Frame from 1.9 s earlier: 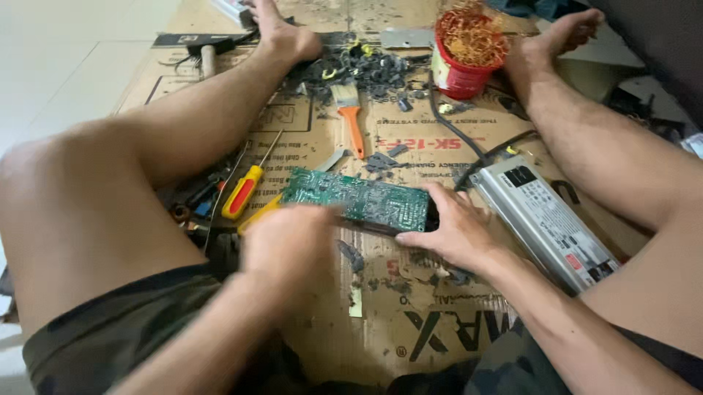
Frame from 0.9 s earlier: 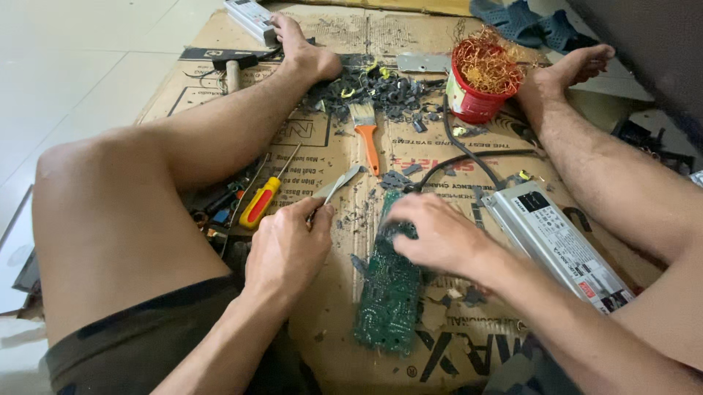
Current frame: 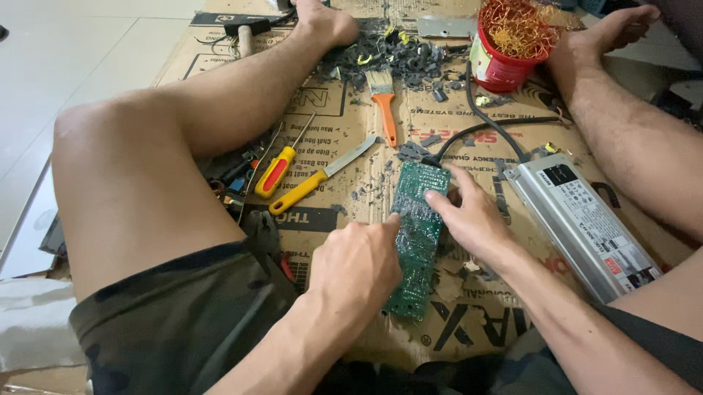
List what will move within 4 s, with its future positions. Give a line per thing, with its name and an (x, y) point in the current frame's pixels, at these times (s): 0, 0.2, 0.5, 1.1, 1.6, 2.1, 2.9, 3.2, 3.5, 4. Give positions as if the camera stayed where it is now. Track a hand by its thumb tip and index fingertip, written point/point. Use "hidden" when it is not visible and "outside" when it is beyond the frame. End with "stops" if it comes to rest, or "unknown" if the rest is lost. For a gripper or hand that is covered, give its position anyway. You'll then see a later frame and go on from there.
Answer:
green circuit board with black cable: (415, 239) (416, 237) (415, 237) (413, 236) (410, 239) (416, 237) (418, 232) (415, 225) (417, 224) (438, 203)
thin metal scraping tool: (395, 218) (406, 225) (393, 218) (393, 211) (394, 211) (395, 211) (392, 207) (396, 197) (373, 200) (398, 211)
left hand: (379, 244)/(398, 225) (381, 253)/(403, 230) (377, 241)/(389, 242) (375, 229)/(387, 228) (370, 223)/(377, 234) (375, 231)/(389, 235) (373, 221)/(387, 218) (383, 214)/(395, 207) (371, 206)/(382, 191) (385, 231)/(397, 220)
right hand: (425, 200)/(444, 171) (430, 191)/(446, 161) (414, 200)/(446, 164) (413, 201)/(434, 165) (413, 200)/(433, 164) (417, 202)/(432, 161) (416, 200)/(430, 157) (419, 192)/(455, 163) (380, 220)/(457, 187) (414, 231)/(455, 178)

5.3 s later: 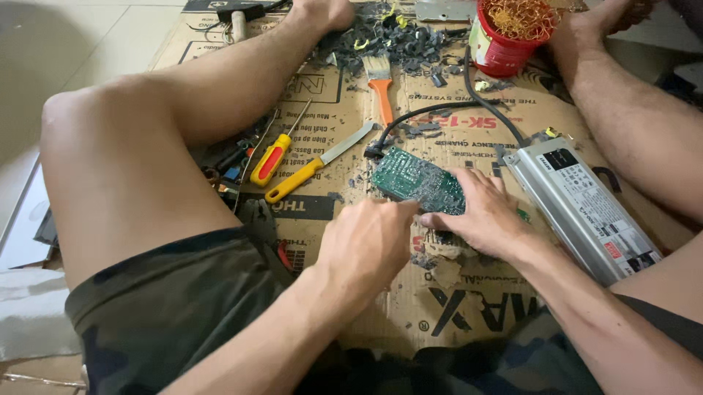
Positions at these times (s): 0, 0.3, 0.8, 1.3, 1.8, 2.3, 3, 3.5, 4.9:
green circuit board with black cable: (434, 192) (435, 190) (435, 189) (437, 182) (438, 181) (437, 183) (408, 220) (404, 225) (406, 226)
thin metal scraping tool: (420, 203) (422, 202) (425, 201) (428, 200) (427, 185) (417, 186) (397, 192) (413, 190) (417, 189)
left hand: (403, 222)/(412, 222) (410, 214)/(414, 221) (409, 220)/(419, 228) (425, 216)/(438, 210) (420, 205)/(433, 208) (409, 206)/(418, 203) (395, 211)/(399, 203) (400, 220)/(409, 219) (409, 211)/(417, 202)
right hand: (420, 224)/(447, 172) (410, 219)/(449, 172) (428, 222)/(449, 168) (436, 216)/(452, 168) (420, 214)/(452, 168) (427, 212)/(450, 168) (401, 227)/(430, 215) (414, 240)/(422, 237) (405, 241)/(424, 225)

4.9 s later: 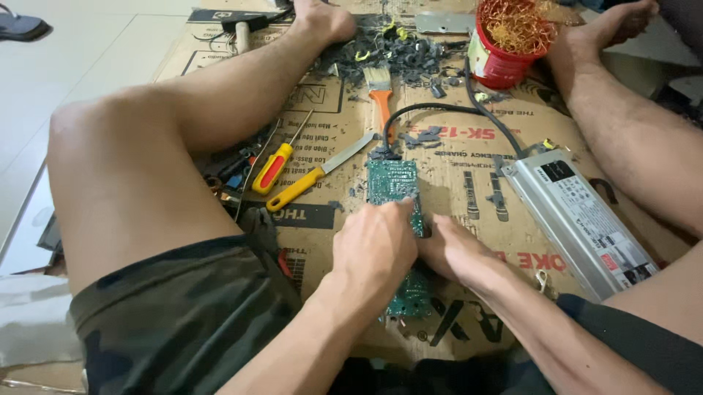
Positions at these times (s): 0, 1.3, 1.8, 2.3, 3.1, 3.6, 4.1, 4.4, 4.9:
green circuit board with black cable: (402, 235) (408, 223) (437, 195) (439, 197) (425, 180) stops
thin metal scraping tool: (412, 199) (359, 184) (343, 164) (379, 208) (395, 205) hidden hidden hidden (395, 202)
left hand: (404, 221)/(412, 212) (351, 187)/(349, 183) (342, 180)/(341, 170) (379, 225)/(383, 211) (385, 222)/(404, 227) (387, 222)/(394, 228) (400, 215)/(397, 221) (386, 217)/(392, 228) (387, 222)/(402, 222)
right hand: (401, 250)/(420, 233) (369, 219)/(417, 224) (445, 216)/(395, 186) (416, 204)/(477, 191) (399, 215)/(453, 186) (396, 213)/(452, 183) (389, 220)/(452, 187) stops

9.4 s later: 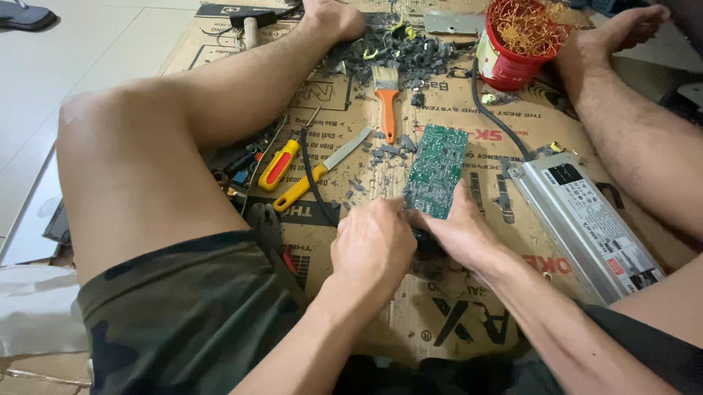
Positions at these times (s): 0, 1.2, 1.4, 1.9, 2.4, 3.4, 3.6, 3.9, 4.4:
thin metal scraping tool: (403, 197) (405, 201) (404, 198) (404, 195) (396, 199) (379, 207) (381, 207) (384, 206) (388, 208)
left hand: (398, 219)/(409, 222) (398, 219)/(412, 223) (396, 216)/(407, 219) (403, 213)/(411, 209) (393, 225)/(403, 223) (379, 216)/(386, 205) (381, 216)/(390, 207) (382, 215)/(387, 209) (388, 220)/(394, 216)
right hand: (400, 213)/(463, 187) (411, 217)/(465, 188) (400, 215)/(461, 187) (403, 218)/(463, 189) (399, 219)/(459, 187) (403, 187)/(405, 185) (404, 189)/(404, 190) (416, 188)/(405, 186) (467, 186)/(463, 178)

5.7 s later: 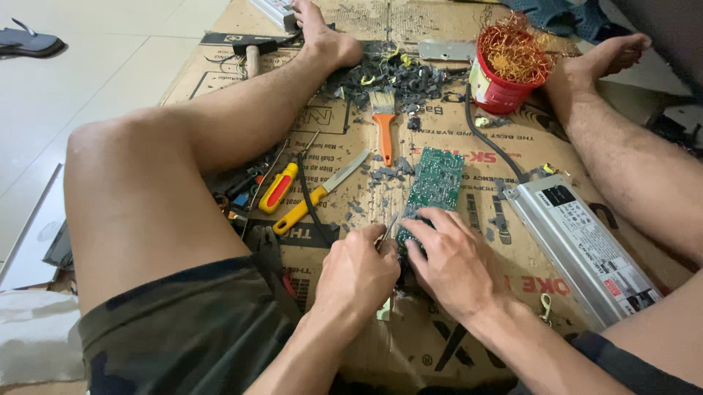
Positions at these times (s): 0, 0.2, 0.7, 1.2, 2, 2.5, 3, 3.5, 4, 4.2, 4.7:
green circuit board with black cable: (432, 202) (432, 202) (434, 202) (431, 202) (434, 205) (433, 205) (432, 206) (434, 206) (434, 203) (432, 204) (454, 214)
thin metal scraping tool: (390, 228) (388, 230) (389, 231) (390, 235) (389, 235) (391, 233) (391, 231) (409, 237) (385, 226) (376, 222) (389, 202)
left hand: (388, 246)/(388, 236) (387, 244)/(386, 233) (391, 244)/(390, 236) (394, 250)/(393, 243) (394, 249)/(379, 228) (397, 247)/(382, 231) (396, 244)/(394, 227) (390, 258)/(398, 257) (381, 258)/(401, 250) (366, 240)/(375, 232) (383, 230)/(389, 206)
right hand: (409, 240)/(404, 227) (414, 241)/(406, 223) (411, 240)/(409, 222) (410, 241)/(415, 221) (408, 242)/(463, 199) (408, 238)/(470, 204) (417, 237)/(464, 209) (420, 230)/(464, 212) (425, 225)/(464, 213) (465, 224)/(469, 178) (453, 259)/(420, 191)

